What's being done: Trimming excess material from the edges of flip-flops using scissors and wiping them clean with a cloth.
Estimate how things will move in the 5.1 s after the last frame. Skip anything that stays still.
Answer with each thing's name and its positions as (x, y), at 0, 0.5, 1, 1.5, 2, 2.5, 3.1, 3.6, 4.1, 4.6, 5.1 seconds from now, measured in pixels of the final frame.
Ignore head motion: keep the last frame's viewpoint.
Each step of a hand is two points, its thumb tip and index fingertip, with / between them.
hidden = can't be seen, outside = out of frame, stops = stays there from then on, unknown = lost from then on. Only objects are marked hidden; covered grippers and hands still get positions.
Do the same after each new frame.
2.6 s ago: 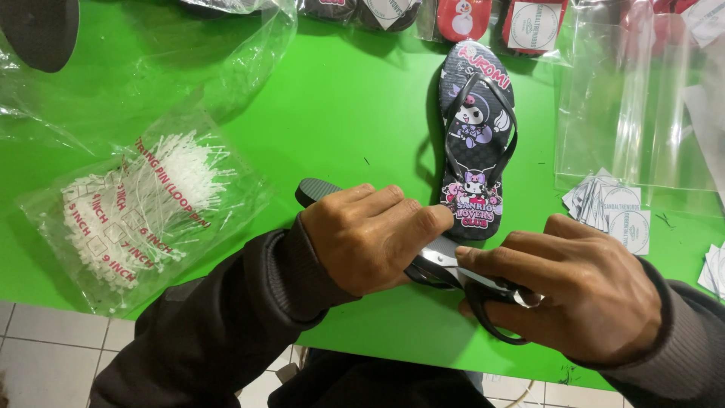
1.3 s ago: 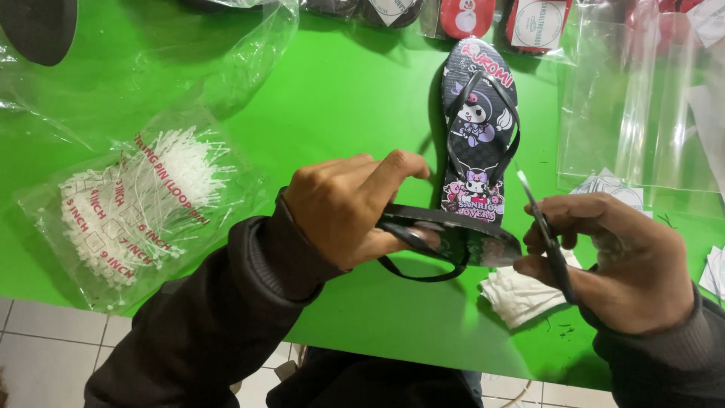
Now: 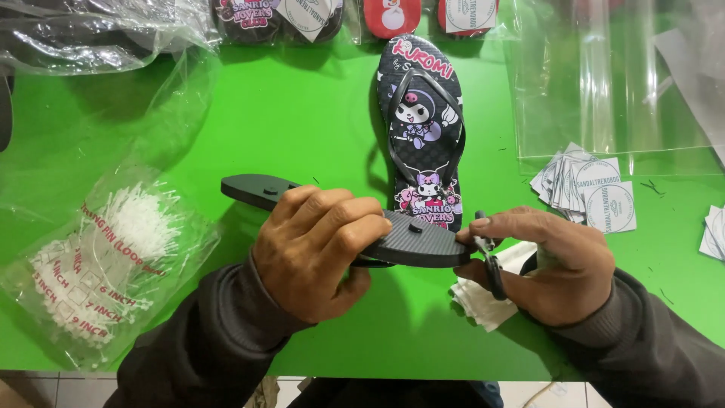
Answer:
black cartoon-print flip-flop: (349, 223) (324, 223) (324, 204) (322, 198) (321, 197) (324, 198) (326, 201) (321, 199) (320, 198) stops
black-handled scissors: (487, 252) (469, 259) (456, 271) (454, 269) (456, 267) (453, 271) (452, 274) (450, 274) stops
left hand: (366, 252)/(380, 225) (332, 246)/(333, 222) (312, 224)/(321, 226) (307, 232)/(320, 225) (308, 236)/(319, 226) (307, 232)/(320, 227) (311, 235)/(325, 229) (310, 233)/(321, 229) (307, 231)/(321, 229) (311, 229)/(327, 230) (316, 229)/(329, 229)
right hand: (460, 268)/(479, 229) (474, 282)/(476, 230) (458, 279)/(466, 249) (453, 276)/(465, 249) (452, 283)/(467, 247) (452, 284)/(463, 252) (453, 279)/(462, 256) (451, 288)/(460, 255) (453, 287)/(459, 258) stops

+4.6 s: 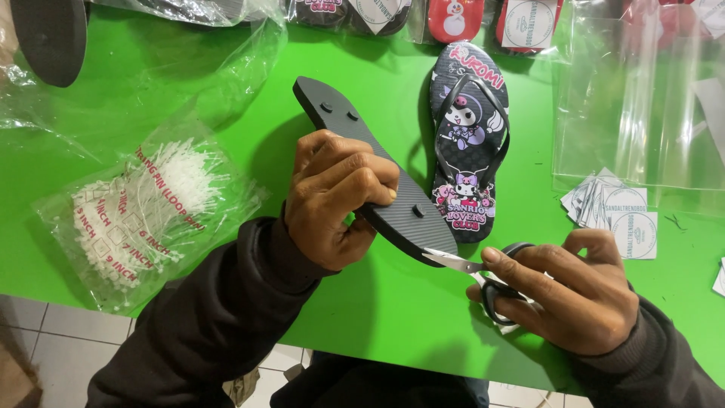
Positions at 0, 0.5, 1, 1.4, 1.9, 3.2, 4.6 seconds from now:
black-handled scissors: (477, 270) (475, 267) (472, 262) (474, 262) (473, 263) (472, 263) (499, 239)
left hand: (363, 202)/(379, 205) (366, 203)/(381, 204) (362, 207)/(382, 205) (361, 207)/(382, 204) (362, 206)/(385, 210) (370, 202)/(388, 213) (394, 243)/(418, 225)
right hand: (478, 282)/(490, 251) (477, 283)/(487, 251) (471, 282)/(485, 248) (474, 281)/(487, 249) (471, 282)/(485, 249) (471, 280)/(483, 247) (479, 273)/(500, 218)

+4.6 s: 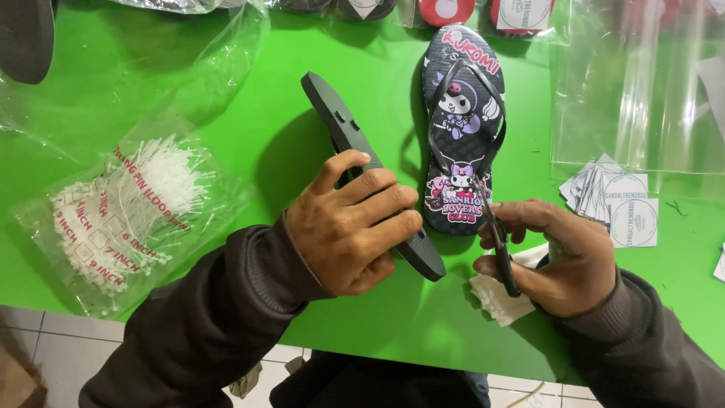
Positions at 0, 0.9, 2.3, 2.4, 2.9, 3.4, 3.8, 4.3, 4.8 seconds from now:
black cartoon-print flip-flop: (372, 178) (374, 184) (338, 189) stops
black-handled scissors: (495, 232) (487, 233) (445, 264) (444, 267) (437, 263) (436, 255) (441, 254) (431, 253) (430, 257)
left hand: (386, 241)/(410, 221) (418, 223)/(400, 243) (347, 253)/(351, 255) (351, 248)/(353, 252) (363, 242)/(353, 239) (347, 247)/(361, 240) (355, 236)/(359, 241) (360, 233)/(361, 235) (359, 232)/(361, 235)
right hand: (475, 267)/(495, 211) (469, 269)/(485, 212) (464, 271)/(459, 246) (462, 274)/(455, 251) (449, 268)/(449, 243) (455, 266)/(451, 232) (464, 267)/(455, 229) (450, 266)/(444, 232) (443, 274)/(441, 243)

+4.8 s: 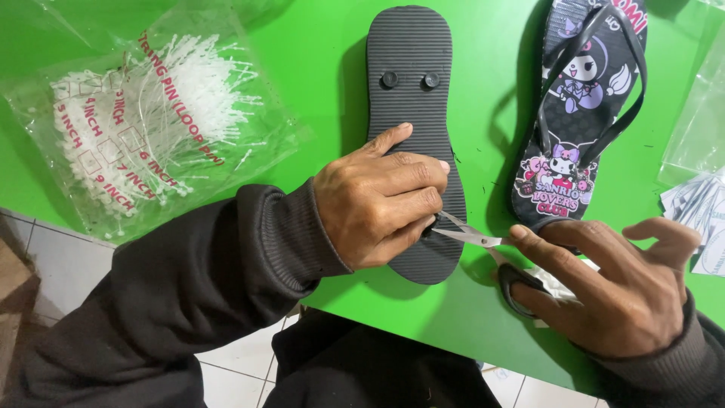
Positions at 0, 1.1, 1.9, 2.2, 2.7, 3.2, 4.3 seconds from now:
black-handled scissors: (496, 246) (498, 242) (505, 243) (505, 244) (526, 226) (531, 227) (474, 267)
left hand: (432, 207)/(431, 209) (430, 208)/(428, 210) (435, 208)/(431, 209) (436, 210)/(434, 210) (443, 246)/(440, 216) (438, 258)/(428, 231) (426, 263)/(420, 224)
right hand: (505, 267)/(516, 234) (511, 256)/(516, 227) (520, 256)/(520, 228) (519, 259)/(519, 229) (548, 257)/(544, 210) (547, 267)/(554, 216) (496, 310)/(482, 259)

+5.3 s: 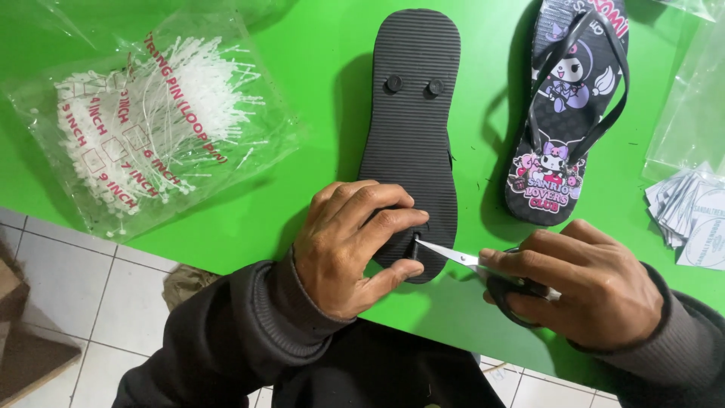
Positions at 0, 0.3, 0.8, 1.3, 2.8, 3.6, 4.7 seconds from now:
black cartoon-print flip-flop: (411, 147) (413, 155) (414, 130) (407, 159) (419, 205) (419, 209) (433, 216)
black-handled scissors: (480, 265) (528, 240) (571, 214) (595, 211) (559, 265) (559, 272) (551, 271)
left hand: (426, 260)/(420, 216) (413, 322)/(457, 224) (454, 220)/(506, 165) (313, 88)/(333, 33) (354, 175)/(355, 127) (355, 194)/(361, 152) (345, 225)/(346, 211)
right hand: (507, 287)/(487, 258) (548, 269)/(536, 233) (548, 257)/(583, 204) (562, 259)/(611, 193) (575, 275)/(581, 246) (580, 288)/(579, 257) (568, 292)/(569, 259)

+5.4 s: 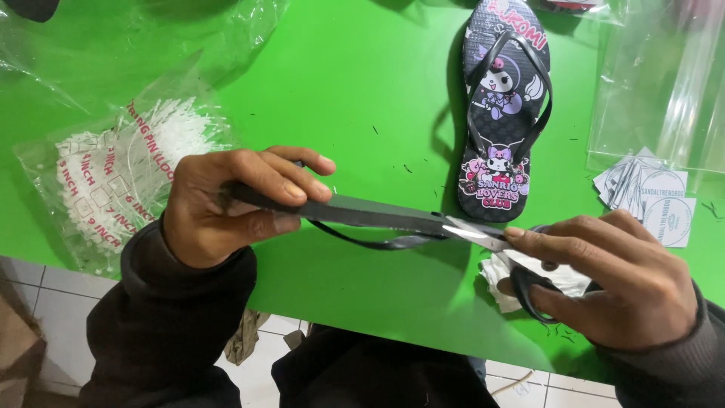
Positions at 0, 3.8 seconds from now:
black cartoon-print flip-flop: (362, 215) (406, 118)
black-handled scissors: (505, 248) (548, 156)
left hand: (298, 217)/(292, 193) (419, 107)/(413, 56)
right hand: (521, 273)/(515, 235) (562, 376)/(539, 339)

